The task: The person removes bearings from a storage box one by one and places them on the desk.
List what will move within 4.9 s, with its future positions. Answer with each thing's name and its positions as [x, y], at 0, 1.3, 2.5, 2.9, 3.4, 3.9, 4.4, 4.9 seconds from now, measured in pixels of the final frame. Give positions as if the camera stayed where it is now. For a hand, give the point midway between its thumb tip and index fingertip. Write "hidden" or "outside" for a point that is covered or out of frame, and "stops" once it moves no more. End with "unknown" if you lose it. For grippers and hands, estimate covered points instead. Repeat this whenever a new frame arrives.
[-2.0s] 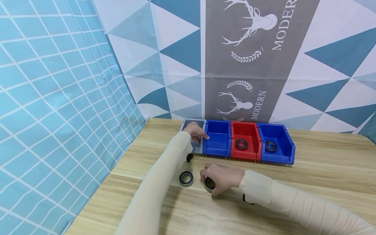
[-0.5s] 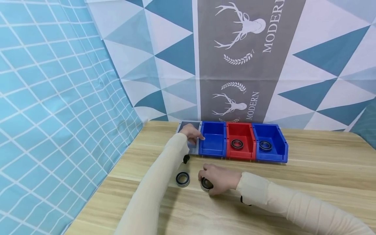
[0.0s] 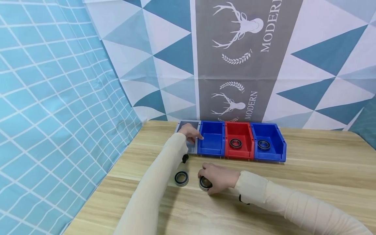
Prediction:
right hand: [200, 188] [205, 187] [221, 163] [227, 154] [234, 146] [243, 138] [250, 135] [251, 137]

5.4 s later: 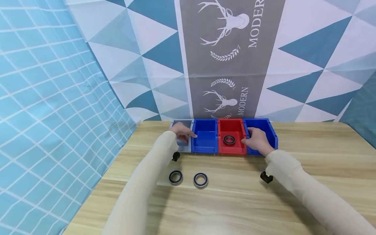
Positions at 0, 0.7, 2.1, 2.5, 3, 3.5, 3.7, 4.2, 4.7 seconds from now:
left hand: [189, 135] [197, 130] [230, 132] [233, 135] [234, 137] [235, 137] [234, 137] [234, 138] [232, 140]

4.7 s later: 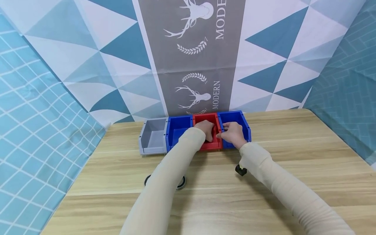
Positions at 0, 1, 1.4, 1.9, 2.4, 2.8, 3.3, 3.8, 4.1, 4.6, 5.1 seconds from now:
black and silver ball bearing: hidden hidden hidden [209, 133] [209, 133] [208, 134] [209, 137] [208, 138] [209, 142] [209, 147] [213, 150]
left hand: [208, 136] [208, 136] [208, 136] [209, 136] [209, 137] [208, 139] [209, 142] [209, 143] [210, 146] [210, 151] [212, 155]

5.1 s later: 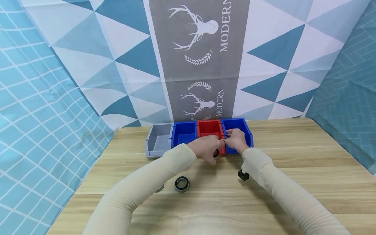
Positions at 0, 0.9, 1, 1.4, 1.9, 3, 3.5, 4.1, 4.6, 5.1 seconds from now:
black and silver ball bearing: [216, 153] [219, 164] [219, 166] [219, 170] [218, 175] [218, 180] [218, 182] [216, 185] stops
left hand: [215, 158] [218, 170] [219, 172] [219, 177] [218, 182] [216, 188] [216, 190] stops

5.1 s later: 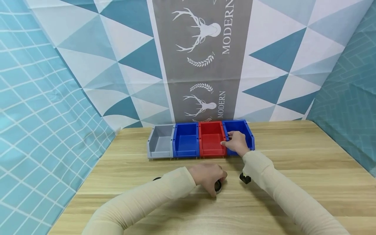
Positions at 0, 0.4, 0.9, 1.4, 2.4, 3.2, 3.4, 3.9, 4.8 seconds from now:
left hand: [216, 193] [217, 185] [218, 166] [219, 153] [223, 143] [224, 142] stops
right hand: [222, 139] [222, 138] [224, 139] [225, 141] [230, 144] stops

